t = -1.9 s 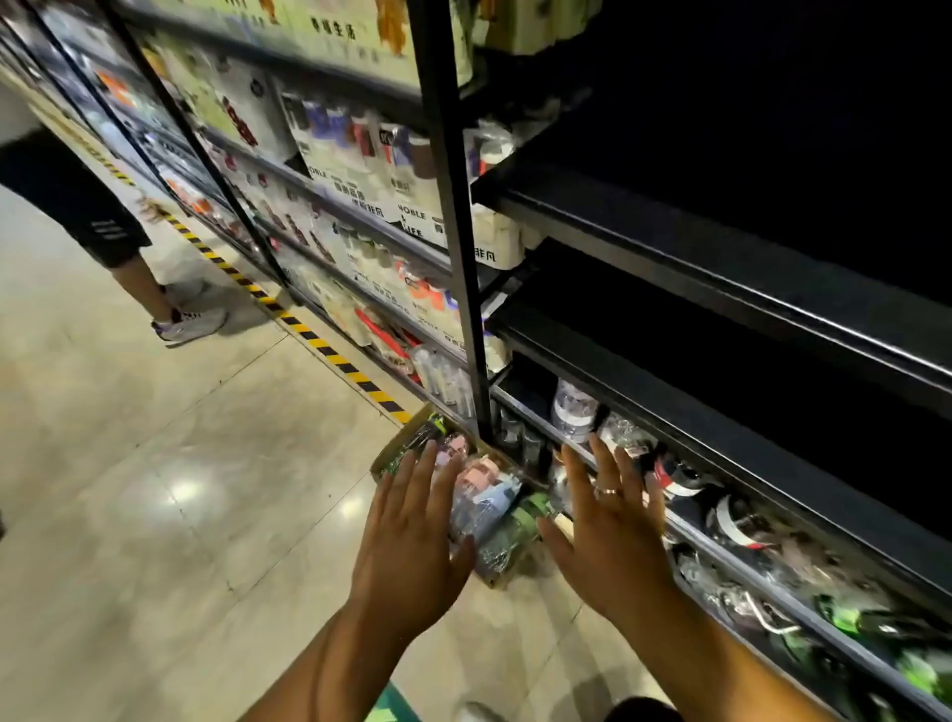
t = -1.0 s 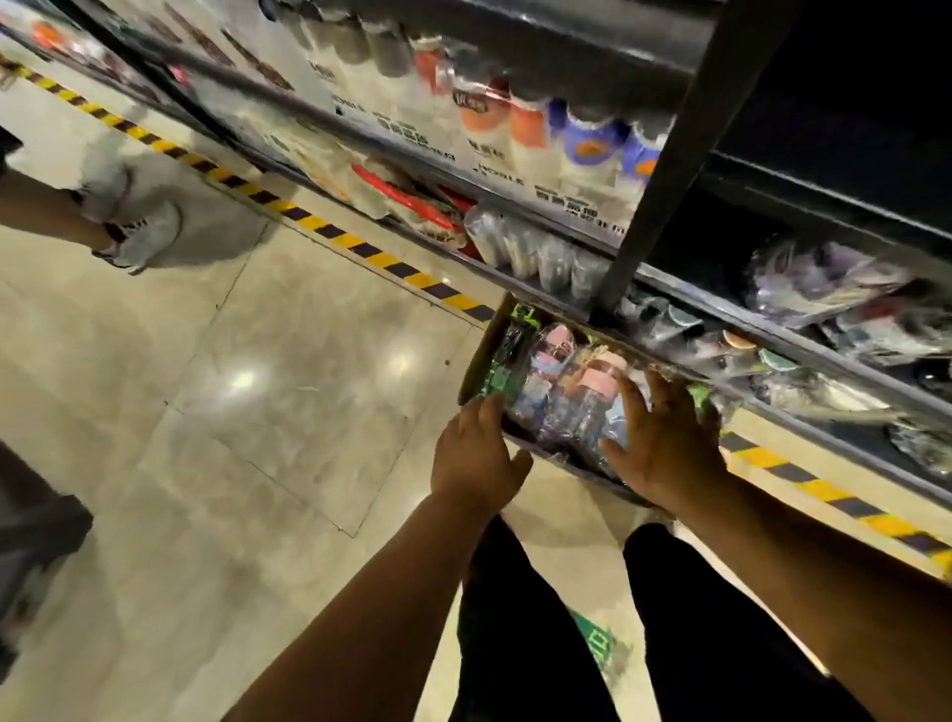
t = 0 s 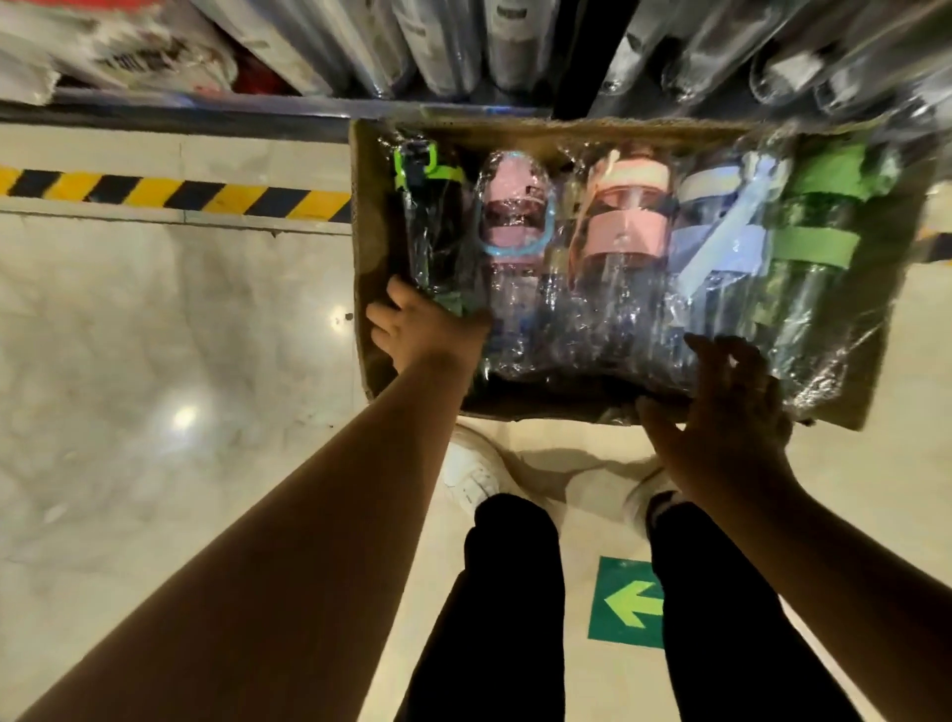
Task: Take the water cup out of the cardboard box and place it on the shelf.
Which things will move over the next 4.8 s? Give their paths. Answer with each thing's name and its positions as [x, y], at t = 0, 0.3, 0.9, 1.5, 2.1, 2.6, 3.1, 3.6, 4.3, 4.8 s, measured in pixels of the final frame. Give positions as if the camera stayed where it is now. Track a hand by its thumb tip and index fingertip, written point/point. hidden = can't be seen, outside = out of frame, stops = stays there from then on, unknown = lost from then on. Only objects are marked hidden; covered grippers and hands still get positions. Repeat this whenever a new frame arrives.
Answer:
tall clear bottle with neon green lid and base: [436, 250] [462, 269] [560, 282] hidden hidden hidden hidden hidden hidden hidden
left hand: [494, 307]/[396, 277] [503, 312]/[412, 279] [576, 351]/[512, 275] unknown
right hand: [648, 396]/[698, 326] [668, 312]/[790, 272] [665, 290]/[721, 287] unknown

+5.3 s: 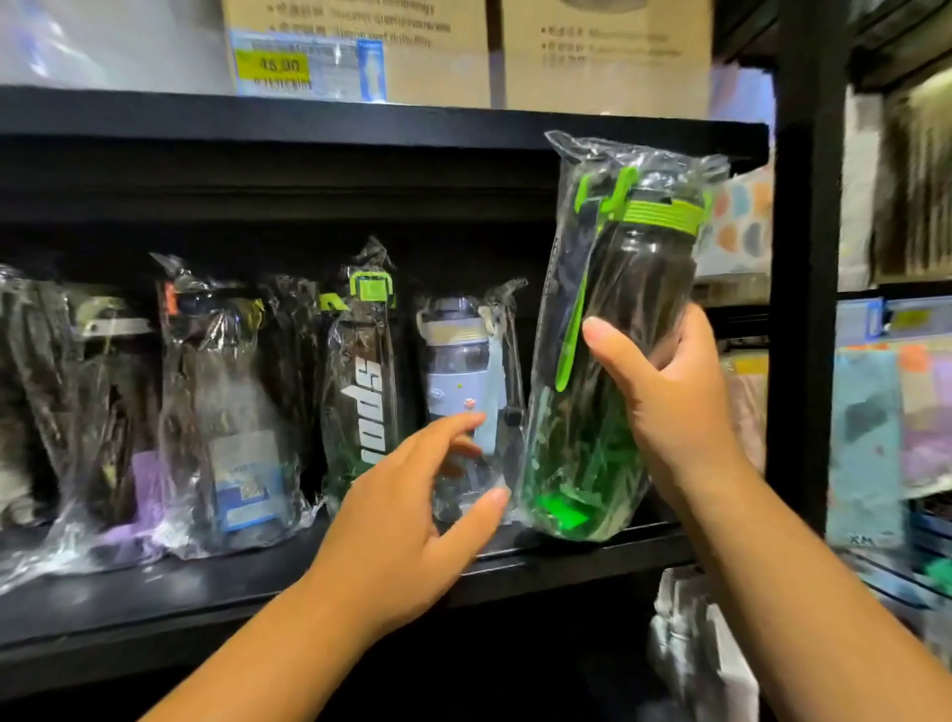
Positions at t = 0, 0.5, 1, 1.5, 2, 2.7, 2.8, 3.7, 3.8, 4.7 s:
tall clear bottle with neon green lid and base: [617, 350] [579, 388] [577, 386] [567, 378] [575, 378] stops
left hand: [507, 498]/[496, 414] [463, 540]/[458, 534] [457, 550]/[451, 553] [455, 547]/[447, 552] [419, 721]/[399, 602] unknown
right hand: [580, 324]/[623, 296] [553, 380]/[631, 333] [552, 481]/[616, 407] [548, 462]/[612, 411] [466, 663]/[514, 568] unknown

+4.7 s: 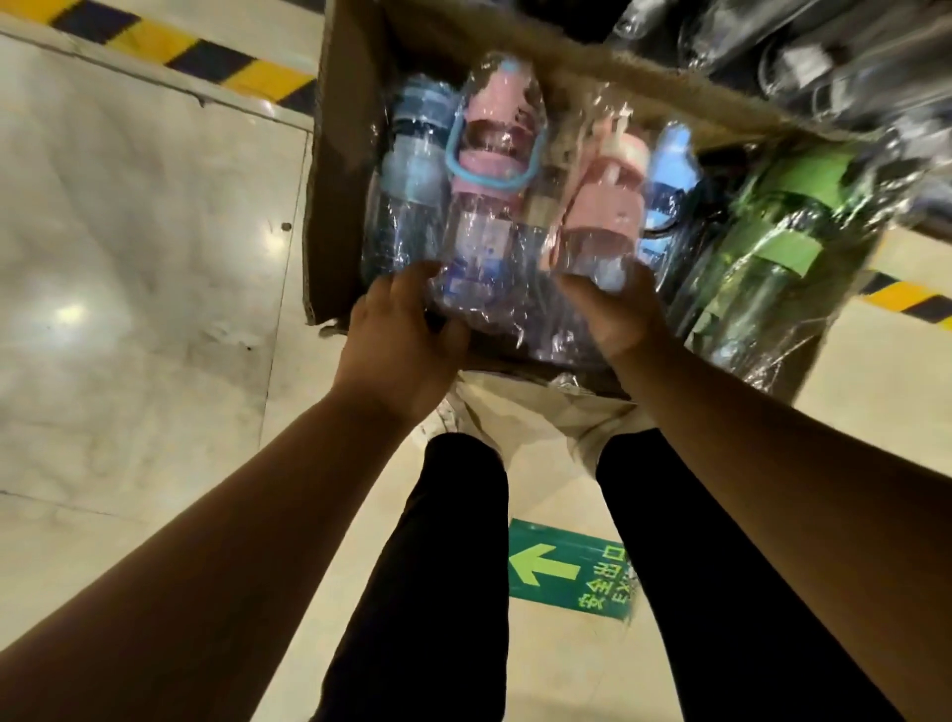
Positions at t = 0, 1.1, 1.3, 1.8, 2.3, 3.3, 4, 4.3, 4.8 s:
clear bottle with peach lid and band: [598, 231] [317, 263] [329, 272] hidden hidden hidden hidden hidden hidden
pink bottle with blue loop handle: [489, 193] [488, 202] [510, 231] hidden hidden hidden hidden hidden hidden
left hand: [476, 303]/[450, 262] [348, 279]/[296, 226] [368, 295]/[332, 240] unknown
right hand: [544, 273]/[593, 262] [434, 242]/[492, 220] [464, 285]/[490, 259] unknown

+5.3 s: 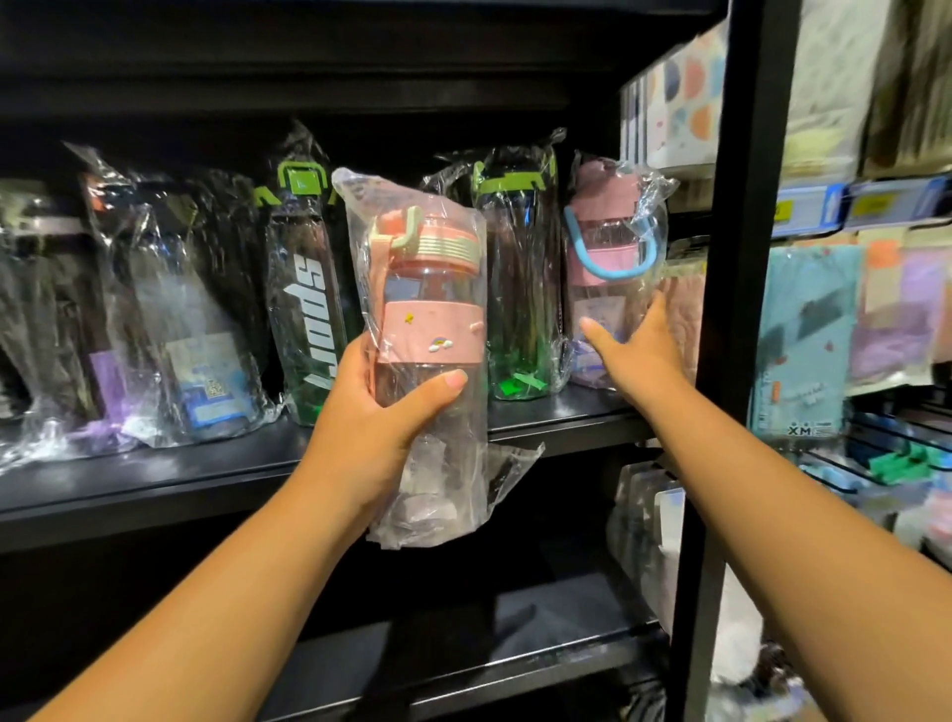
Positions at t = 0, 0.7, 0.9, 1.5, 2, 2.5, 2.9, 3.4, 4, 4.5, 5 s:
clear bottle with peach lid and band: [430, 369] [522, 328] [534, 323] [570, 309] [566, 554] [581, 534] [576, 517] [580, 519] [580, 519] hidden hidden
left hand: [456, 382]/[422, 327] [543, 331]/[506, 293] [521, 289]/[512, 288] [446, 448]/[446, 426] [454, 629]/[448, 599] [442, 679]/[425, 661] [437, 685]/[421, 661] [436, 679]/[421, 658] outside unknown
right hand: [585, 317]/[658, 286] [510, 387]/[526, 327] [522, 387]/[546, 318] [529, 368]/[616, 292] [534, 608]/[601, 522] [557, 576]/[617, 525] [558, 564]/[613, 515] [556, 601]/[624, 555] outside outside unknown

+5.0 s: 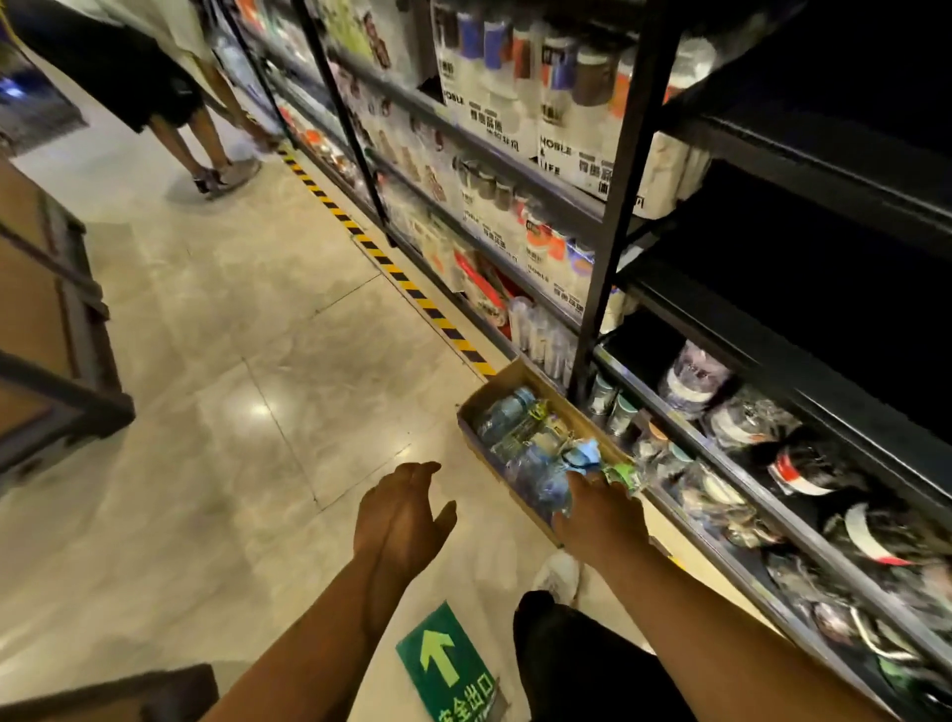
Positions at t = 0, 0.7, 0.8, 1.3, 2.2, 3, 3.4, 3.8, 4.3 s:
clear bottle with light green lid and band: [617, 479] [617, 479] [617, 479] [600, 493] [532, 431] [509, 421] [522, 403] [536, 331] [680, 415]
blue bottle with black loop handle: [565, 473] [565, 473] [565, 473] [565, 473] [565, 473] [568, 462] [561, 433] [585, 365] [779, 504]
left hand: [456, 499]/[438, 457] [508, 383]/[508, 365] [515, 386]/[519, 370] [517, 444]/[522, 431] [545, 427]/[536, 435] [523, 420]/[515, 427] [528, 406]/[534, 397] [532, 332]/[551, 314] [688, 467]/[718, 396]
right hand: [554, 508]/[569, 468] [563, 435]/[593, 430] [562, 439]/[594, 437] [568, 480]/[610, 504] [542, 440]/[537, 442] [540, 457]/[561, 477] [531, 431]/[547, 437] [528, 364]/[567, 371] [668, 500]/[782, 512]

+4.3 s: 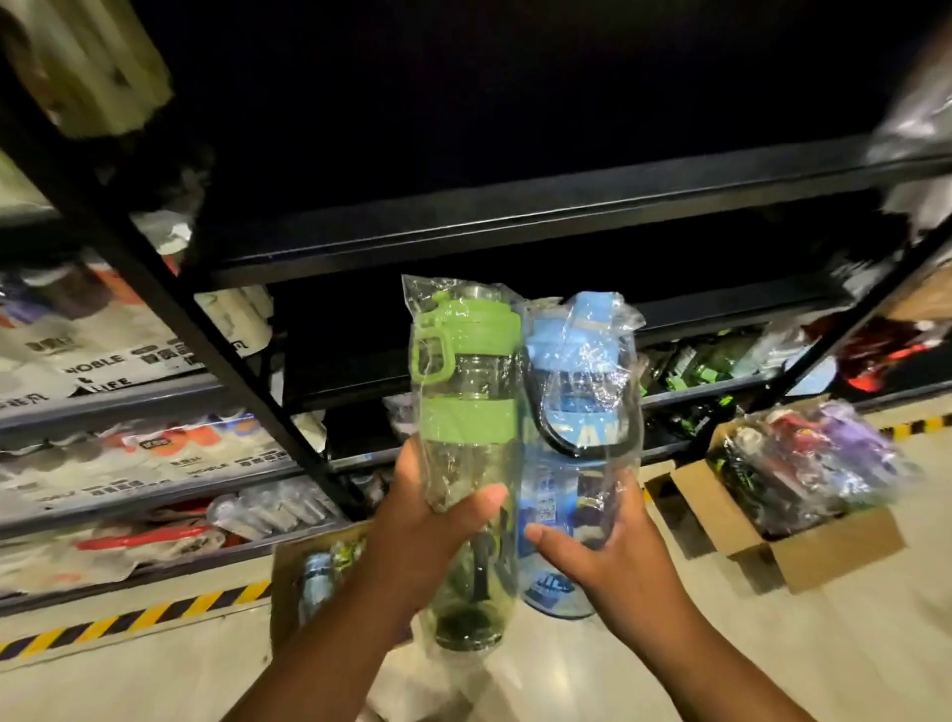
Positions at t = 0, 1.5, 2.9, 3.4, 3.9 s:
clear bottle with light green lid and band: [467, 464] [848, 112] [874, 51] [829, 71] [815, 65]
blue bottle with black loop handle: [573, 454] [935, 61] [889, 63] [890, 64] [900, 52]
left hand: [523, 502]/[479, 436] [898, 77]/[849, 89] [909, 78]/[877, 52] [861, 135]/[812, 110] [842, 123]/[788, 133]
right hand: [537, 533]/[580, 458] [921, 93]/outside [879, 109]/[920, 83] [879, 111]/[911, 91] [886, 101]/[909, 101]

